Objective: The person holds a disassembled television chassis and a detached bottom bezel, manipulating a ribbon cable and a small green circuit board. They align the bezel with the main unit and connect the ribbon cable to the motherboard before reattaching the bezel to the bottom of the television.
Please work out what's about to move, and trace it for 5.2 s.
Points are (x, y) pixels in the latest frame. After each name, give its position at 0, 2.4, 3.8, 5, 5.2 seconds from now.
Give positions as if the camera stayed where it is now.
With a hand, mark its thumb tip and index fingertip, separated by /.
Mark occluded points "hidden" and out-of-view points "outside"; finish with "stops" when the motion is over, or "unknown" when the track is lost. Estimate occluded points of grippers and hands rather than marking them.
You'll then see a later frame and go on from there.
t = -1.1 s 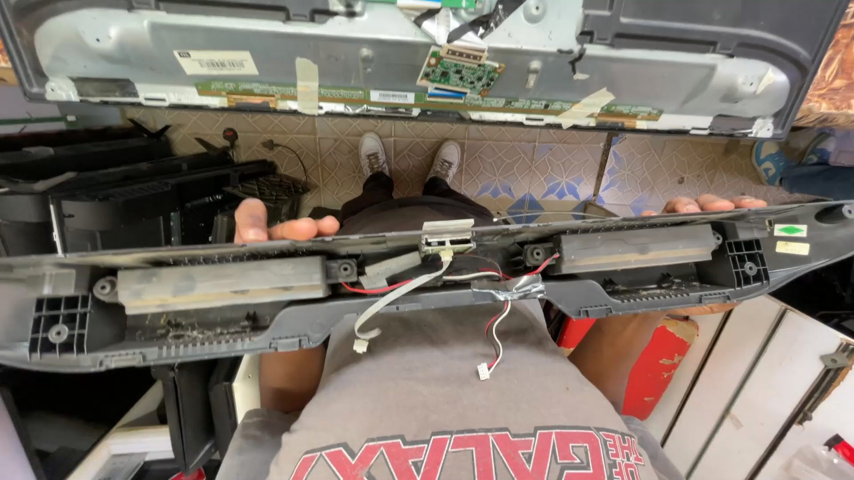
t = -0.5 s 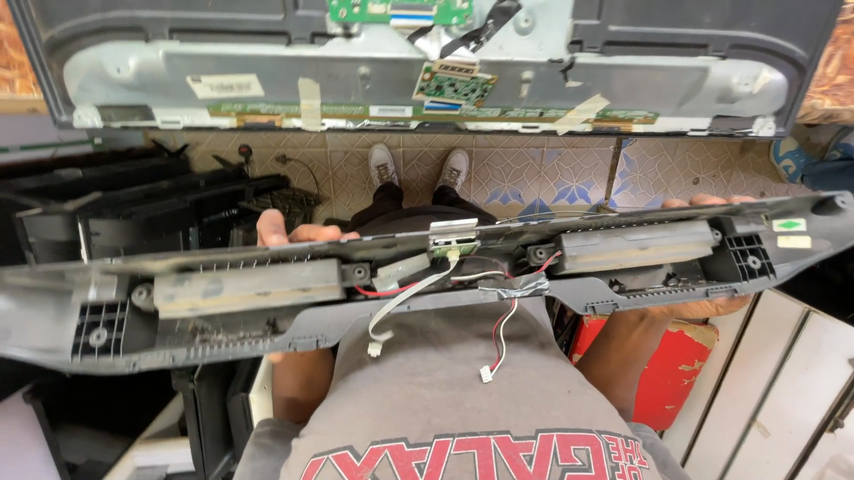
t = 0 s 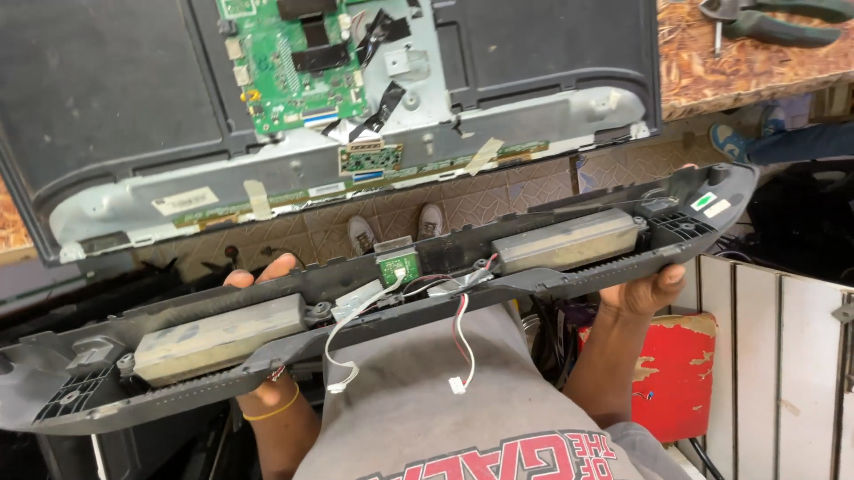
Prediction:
long black plastic TV bezel with speakers: (398, 300) hidden (283, 187) (287, 328) (294, 337)
right hand: (679, 264)/(679, 177) (673, 281)/(655, 210) (531, 180)/(558, 97) (511, 301)/(564, 278) (566, 311)/(550, 266)

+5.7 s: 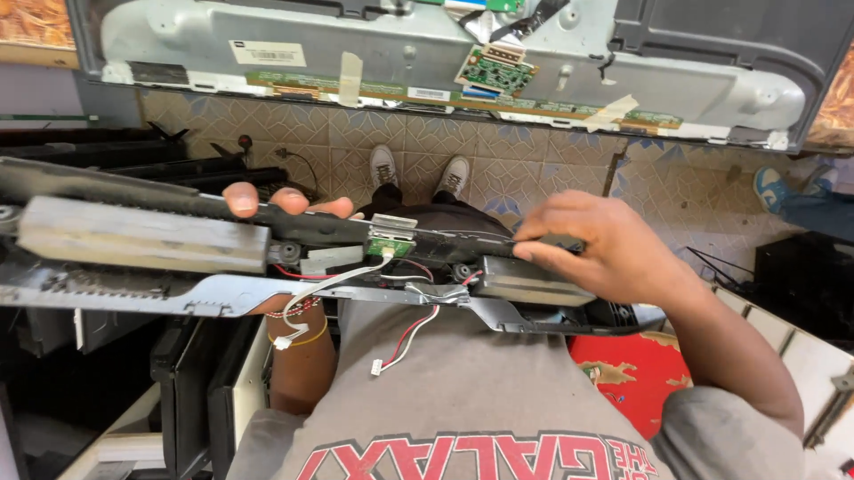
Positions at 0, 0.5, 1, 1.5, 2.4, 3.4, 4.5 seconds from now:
long black plastic TV bezel with speakers: (380, 271) (380, 258) (357, 253) (326, 209) (391, 140) (383, 115) (396, 131)
left hand: (201, 266)/(240, 197) (233, 266)/(250, 190) (192, 249)/(224, 179) (127, 184)/(179, 117) (184, 136)/(234, 78) (179, 107)/(228, 51) (197, 121)/(244, 65)
right hand: (521, 251)/(515, 239) (554, 205)/(550, 193) (566, 149)/(585, 124) (561, 75)/(561, 50) outside outside outside

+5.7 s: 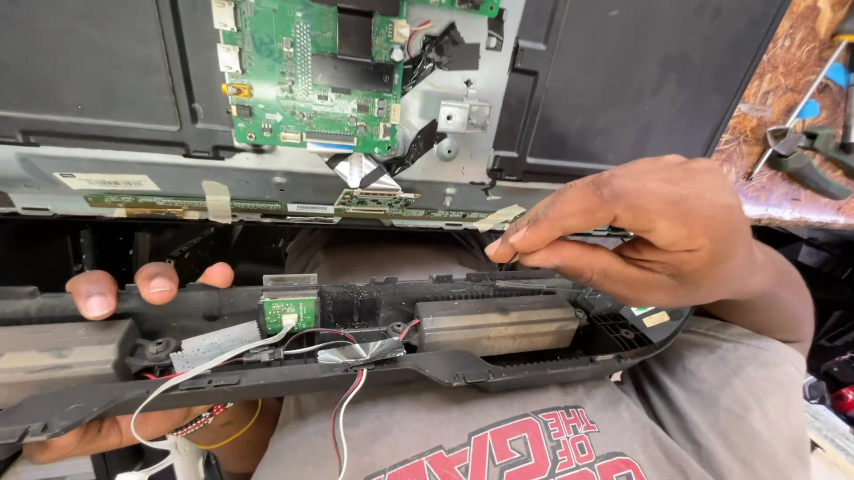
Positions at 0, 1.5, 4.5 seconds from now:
long black plastic TV bezel with speakers: (294, 349) (295, 341) (409, 384)
left hand: (35, 433)/(100, 314) (58, 403)/(119, 305) (354, 385)/(370, 370)
right hand: (526, 263)/(515, 242) (566, 374)/(572, 371) (528, 368)/(512, 368)

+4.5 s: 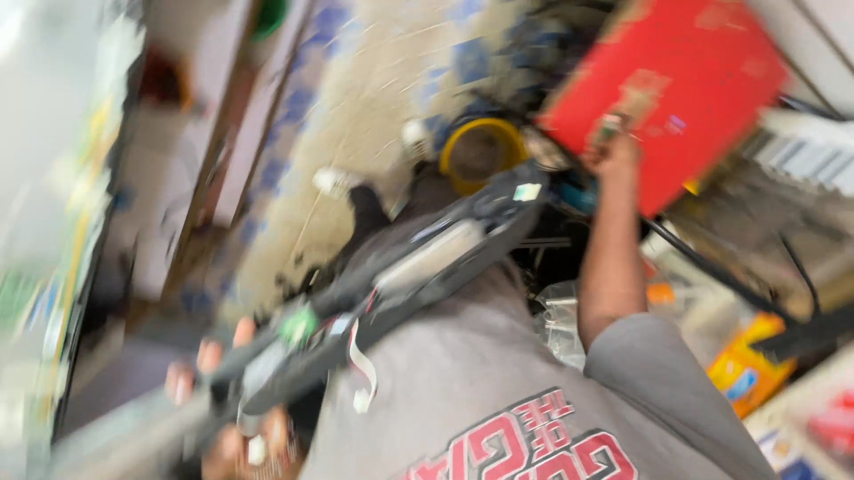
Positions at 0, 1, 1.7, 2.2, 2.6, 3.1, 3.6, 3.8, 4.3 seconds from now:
long black plastic TV bezel with speakers: (320, 340) (149, 457) (177, 378) (189, 370) (178, 379) (174, 388) (173, 383) (169, 389) (169, 402)
small green circuit board with ribbon cable: (608, 131) (233, 40) outside outside outside outside outside outside outside
left hand: (194, 415)/(180, 399) outside (148, 455)/(134, 431) (167, 434)/(152, 409) (151, 448)/(135, 425) (144, 454)/(131, 426) (147, 449)/(135, 425) (143, 455)/(128, 431) outside/(124, 459)
right hand: (621, 115)/(607, 136) outside outside outside outside outside outside outside outside

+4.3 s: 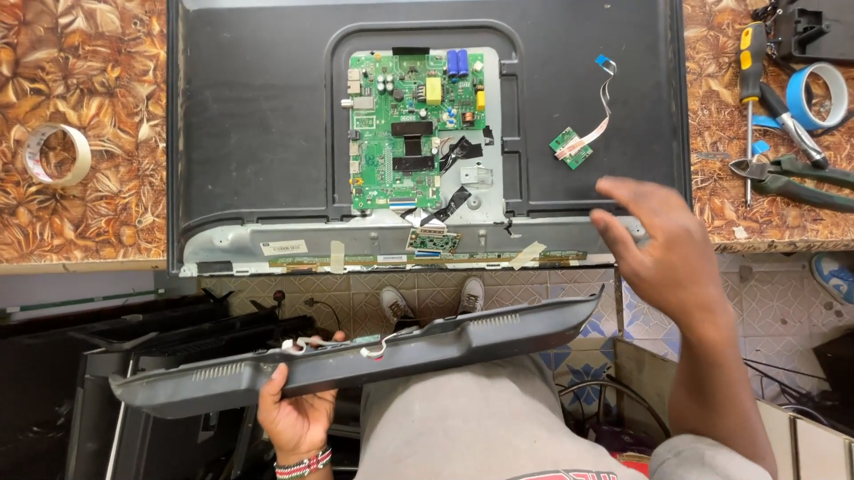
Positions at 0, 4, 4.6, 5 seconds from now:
long black plastic TV bezel with speakers: (367, 360) (368, 356) (381, 329) (388, 311)
right hand: (596, 218)/(599, 186) (669, 368)/(670, 296) (685, 287)/(651, 283) (619, 311)/(653, 243)

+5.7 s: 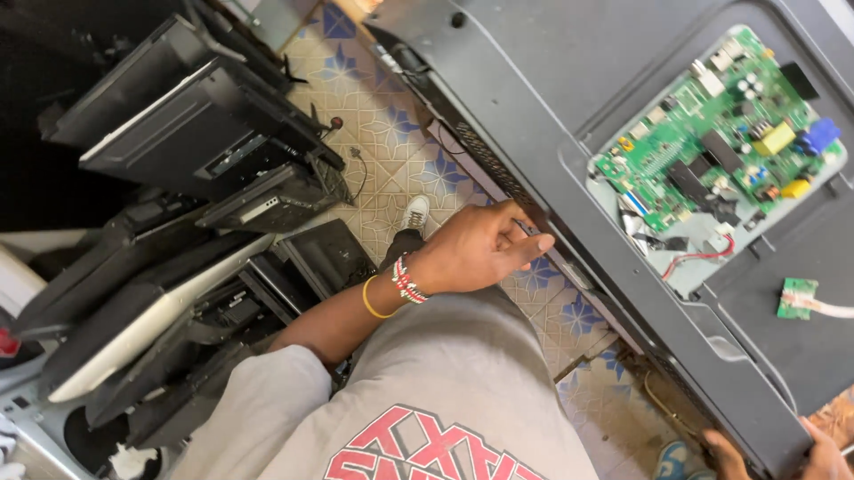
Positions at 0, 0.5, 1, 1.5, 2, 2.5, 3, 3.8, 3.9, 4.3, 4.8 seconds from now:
long black plastic TV bezel with speakers: (587, 233) (580, 236) (565, 219) (564, 219) (559, 231) (605, 239) (633, 231) (589, 264) (586, 266) (585, 269) (598, 258)
left hand: (549, 246)/(526, 234) (532, 242)/(533, 246) (517, 242)/(527, 245) (527, 231)/(535, 241) (540, 238)/(539, 232) (500, 174)/(574, 122) (525, 141)/(530, 131) (457, 197)/(466, 159) (463, 197)/(466, 159) (485, 197)/(490, 158) (485, 201)/(497, 155)
right hand: (708, 426)/(805, 419) (705, 414)/(800, 405) (702, 408)/(789, 395) (713, 409)/(797, 395) (715, 399)/(802, 390) (713, 409)/(806, 365) (746, 327)/(747, 291) (714, 356)/(681, 316) (713, 363)/(678, 327) (703, 383)/(652, 336) (707, 338)/(649, 293)

